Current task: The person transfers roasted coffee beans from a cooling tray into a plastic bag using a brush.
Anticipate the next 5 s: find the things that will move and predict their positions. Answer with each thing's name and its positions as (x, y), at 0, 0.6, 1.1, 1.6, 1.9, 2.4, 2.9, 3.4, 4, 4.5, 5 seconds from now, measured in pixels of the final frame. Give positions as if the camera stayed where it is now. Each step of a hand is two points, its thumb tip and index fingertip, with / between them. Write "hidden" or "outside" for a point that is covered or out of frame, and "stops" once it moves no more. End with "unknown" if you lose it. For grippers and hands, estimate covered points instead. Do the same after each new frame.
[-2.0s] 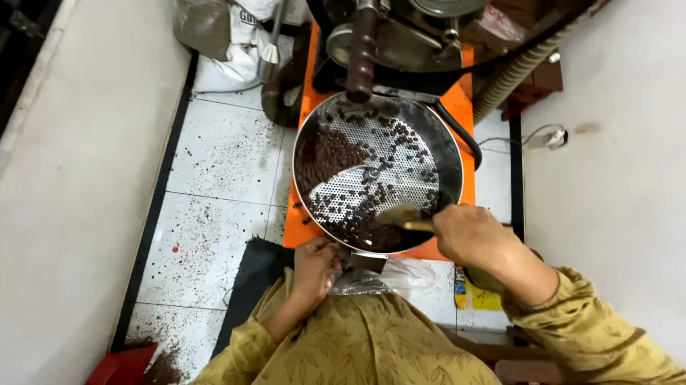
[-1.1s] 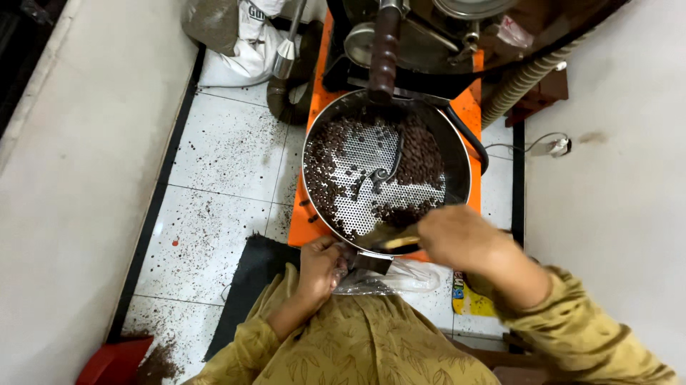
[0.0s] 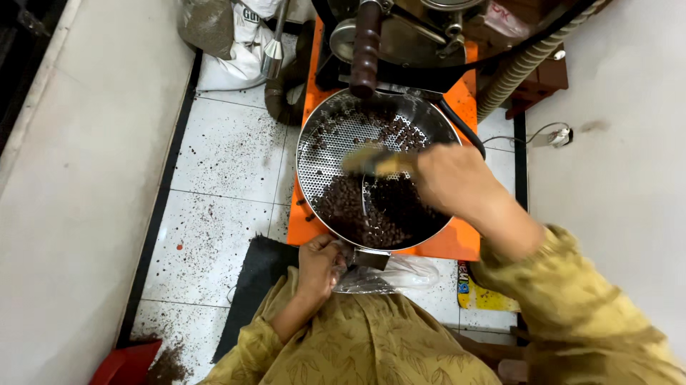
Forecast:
wooden-handled paintbrush: (382, 163) (402, 225) (381, 236) (364, 231) (378, 144) (359, 227) (429, 167) (384, 234) (337, 186) (386, 234) (360, 132)
right hand: (426, 171)/(433, 178) (439, 228)/(444, 245) (422, 236)/(428, 246) (400, 238)/(407, 249) (412, 156)/(424, 167) (393, 253)/(404, 247) (466, 180)/(469, 190) (412, 228)/(417, 254) (380, 203)/(388, 211) (425, 222)/(433, 244) (398, 133)/(400, 137)

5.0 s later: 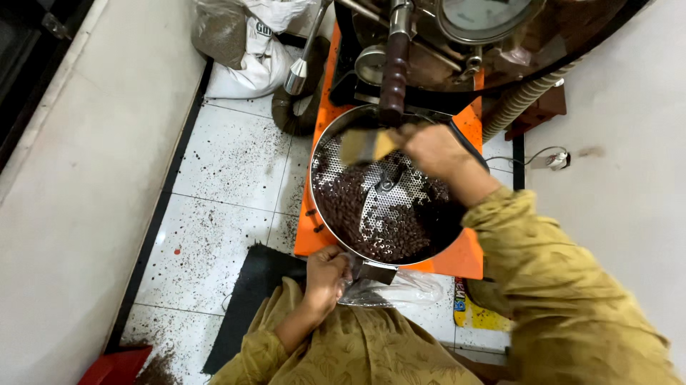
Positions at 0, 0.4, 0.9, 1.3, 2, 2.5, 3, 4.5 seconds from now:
wooden-handled paintbrush: (372, 145) (427, 218) (390, 237) (398, 248) (429, 168) (414, 218) (395, 244) (428, 218)
right hand: (409, 149)/(411, 153) (459, 228)/(461, 237) (429, 241)/(431, 254) (433, 242)/(439, 252) (459, 186)/(463, 188) (449, 225)/(452, 238) (434, 237)/(434, 254) (468, 226)/(471, 230)

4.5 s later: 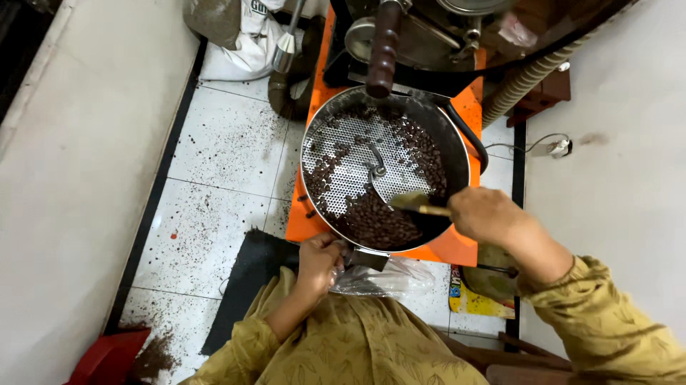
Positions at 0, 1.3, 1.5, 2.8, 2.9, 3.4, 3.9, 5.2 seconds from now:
wooden-handled paintbrush: (421, 206) (412, 196) (396, 236) (342, 181) (341, 157) (432, 174) (395, 232) (343, 163)
right hand: (461, 214)/(465, 218) (449, 210)/(456, 219) (432, 233)/(438, 250) (376, 167)/(354, 165) (382, 147)/(360, 143) (466, 184)/(469, 189) (424, 224)/(436, 239) (377, 162)/(367, 160)

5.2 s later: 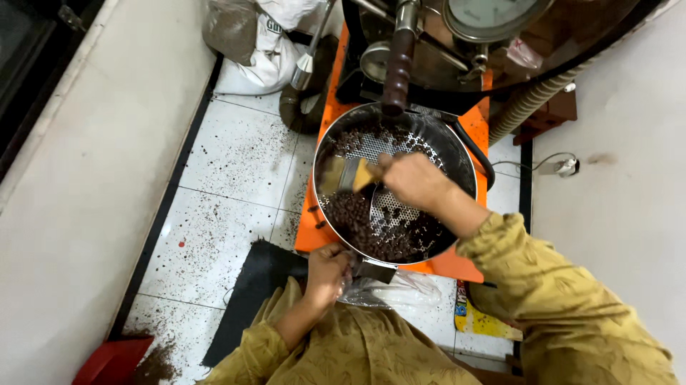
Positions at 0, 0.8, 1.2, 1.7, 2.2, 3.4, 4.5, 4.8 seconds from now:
wooden-handled paintbrush: (353, 174) (395, 218) (379, 215) (453, 200) (381, 218) (410, 241) (343, 197) (380, 245)
right hand: (385, 174)/(376, 172) (433, 226)/(433, 236) (412, 224)/(420, 229) (499, 218)/(499, 231) (425, 230)/(427, 244) (454, 238)/(453, 256) (375, 219)/(376, 221) (429, 244)/(429, 258)

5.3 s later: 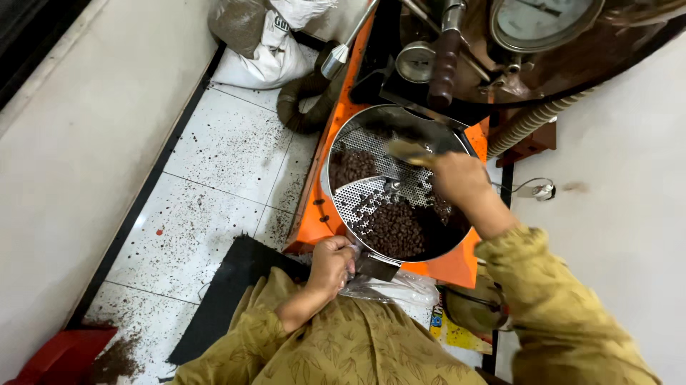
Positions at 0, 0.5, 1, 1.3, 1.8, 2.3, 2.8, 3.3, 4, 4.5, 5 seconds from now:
wooden-handled paintbrush: (414, 155) (404, 245) (394, 232) (369, 212) (401, 242) (408, 149) (415, 244) (386, 209) (365, 153) (369, 176) (433, 167)
right hand: (440, 174)/(440, 176) (449, 248)/(451, 260) (433, 235)/(429, 244) (398, 227)/(385, 224) (443, 237)/(447, 257) (439, 174)/(442, 173) (450, 243)/(456, 261) (430, 225)/(436, 235) (387, 177)/(392, 185) (403, 183)/(387, 181) (468, 181)/(472, 183)

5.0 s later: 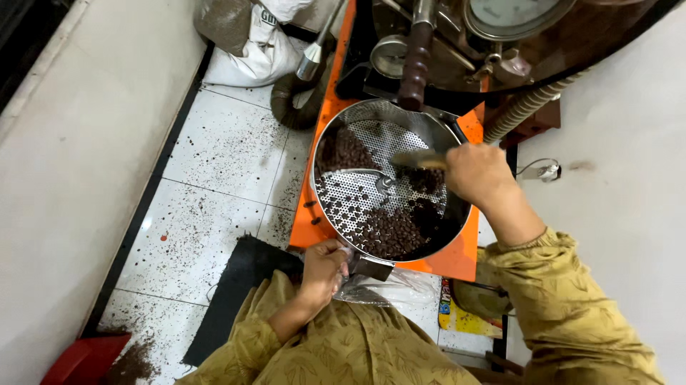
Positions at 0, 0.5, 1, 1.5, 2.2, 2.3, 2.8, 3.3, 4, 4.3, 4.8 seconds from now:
wooden-handled paintbrush: (421, 160) (416, 169) (398, 226) (393, 241) (430, 180) (427, 213) (398, 242) (358, 211) (412, 140) (436, 216) (373, 150)
right hand: (458, 173)/(462, 174) (447, 189)/(448, 192) (439, 229)/(449, 243) (419, 238)/(426, 244) (462, 195)/(464, 195) (460, 223)/(468, 232) (423, 244)/(429, 253) (394, 226)/(400, 229) (437, 157)/(439, 159) (469, 214)/(471, 223) (416, 164)/(396, 156)

